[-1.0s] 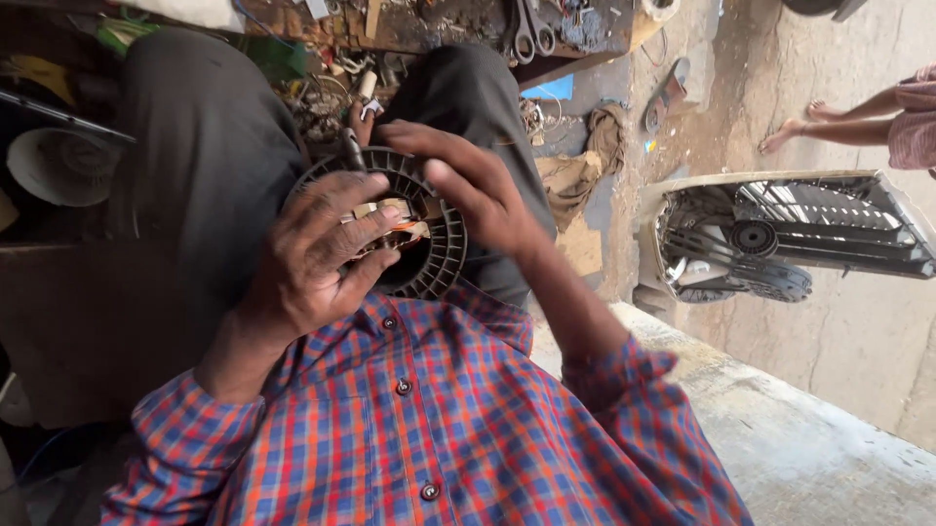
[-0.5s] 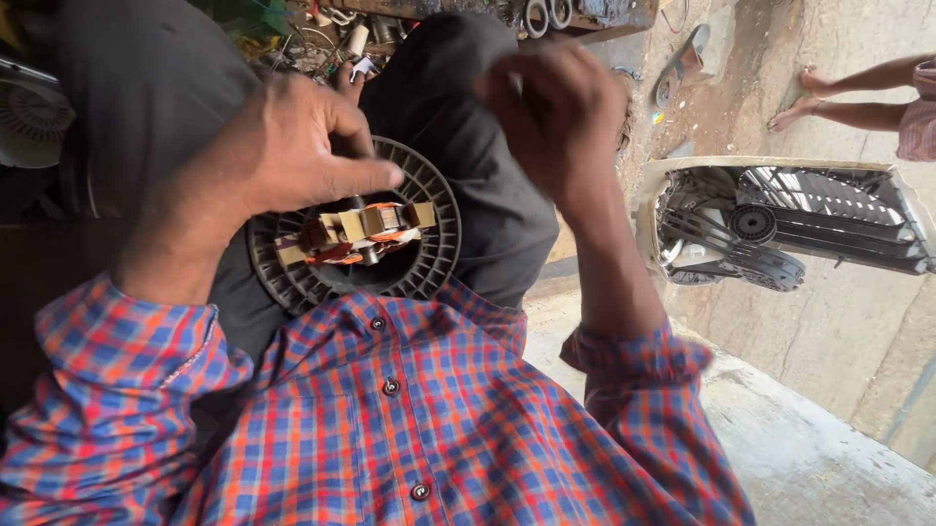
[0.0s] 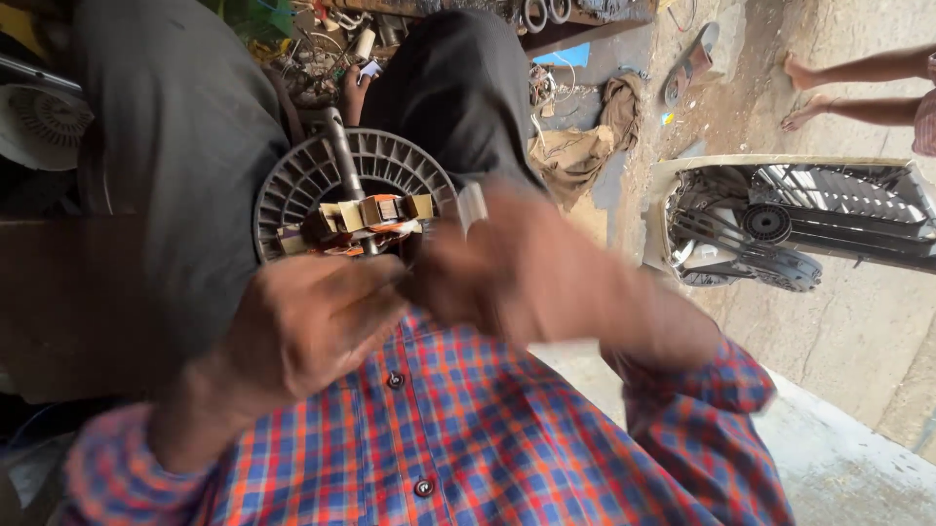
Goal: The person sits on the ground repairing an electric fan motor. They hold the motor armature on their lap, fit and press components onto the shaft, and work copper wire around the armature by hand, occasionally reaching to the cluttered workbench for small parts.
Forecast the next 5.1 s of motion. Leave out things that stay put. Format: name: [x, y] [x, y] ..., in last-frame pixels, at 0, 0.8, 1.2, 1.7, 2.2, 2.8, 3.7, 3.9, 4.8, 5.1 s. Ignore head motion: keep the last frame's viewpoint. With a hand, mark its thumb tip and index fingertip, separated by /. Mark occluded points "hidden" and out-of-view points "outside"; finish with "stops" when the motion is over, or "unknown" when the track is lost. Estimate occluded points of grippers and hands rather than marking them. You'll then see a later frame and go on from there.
motor armature with steel shaft: [363, 218] [363, 218] [363, 218] [363, 218] [371, 212] [375, 215] [383, 217] [379, 215] [368, 206] [374, 210]
thin copper wire: hidden [403, 260] [406, 258] [410, 257] [404, 249] [398, 240] hidden hidden hidden hidden
left hand: [382, 270]/[394, 252] [376, 175]/[368, 162] [368, 225]/[349, 216] [371, 203]/[370, 191] [413, 158]/[386, 141] [383, 265]/[377, 259] [406, 206]/[405, 191] [387, 272]/[380, 264] [349, 230]/[329, 155] [351, 227]/[348, 204]
right hand: [434, 293]/[419, 275] [443, 319]/[420, 303] [418, 82]/[423, 71] [454, 323]/[436, 302] [475, 47]/[488, 50] [407, 176]/[406, 165] [450, 359]/[431, 336] [403, 169]/[401, 161] [625, 58]/[631, 61] [563, 67]/[587, 24]

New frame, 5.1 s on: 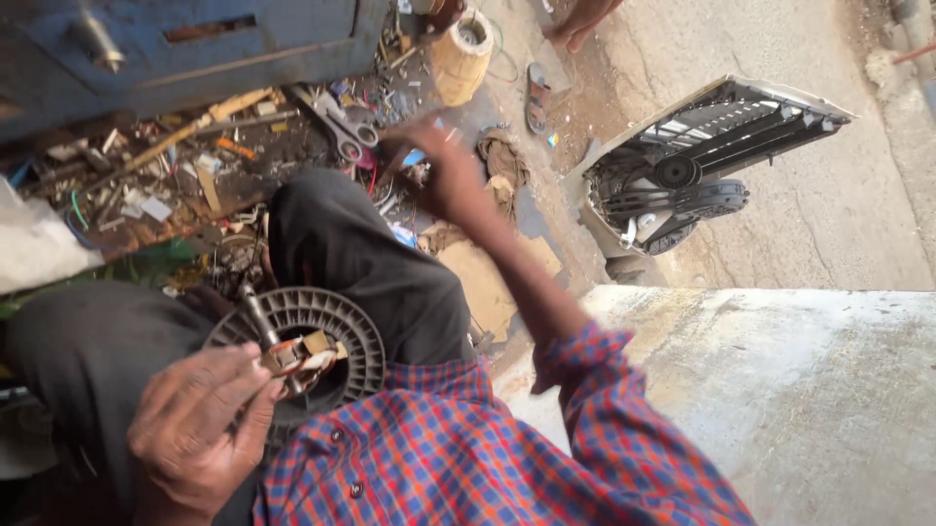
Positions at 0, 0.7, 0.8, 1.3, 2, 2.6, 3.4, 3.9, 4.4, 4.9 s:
left hand: [273, 383]/[256, 367] [250, 387]/[227, 351] [176, 359]/[146, 312] [146, 321]/[139, 299] [148, 320]/[142, 299] [156, 318]/[146, 296] stops
right hand: [387, 172]/[381, 137] [313, 281]/[307, 270] [317, 275]/[309, 266] [323, 272]/[315, 266] stops

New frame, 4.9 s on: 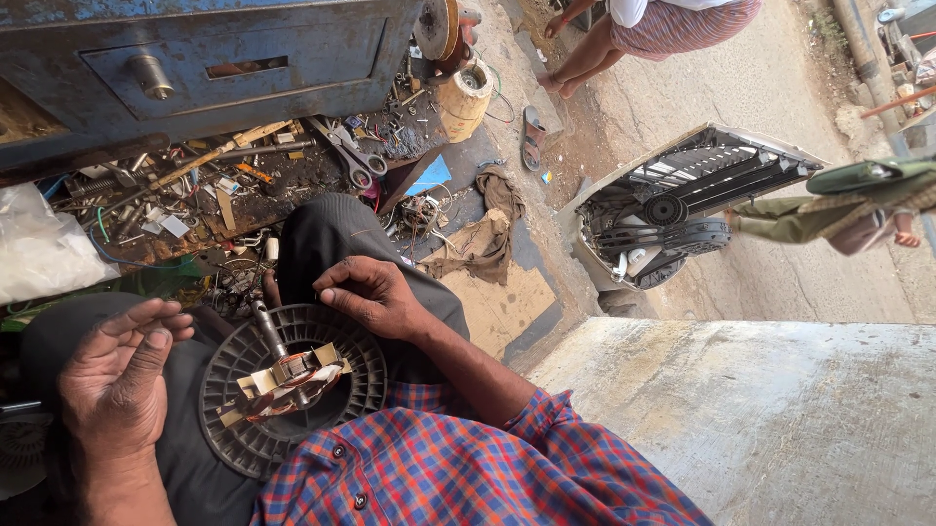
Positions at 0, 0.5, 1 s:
right hand: [329, 297]/[320, 292] [348, 310]/[341, 283] [357, 306]/[356, 243]

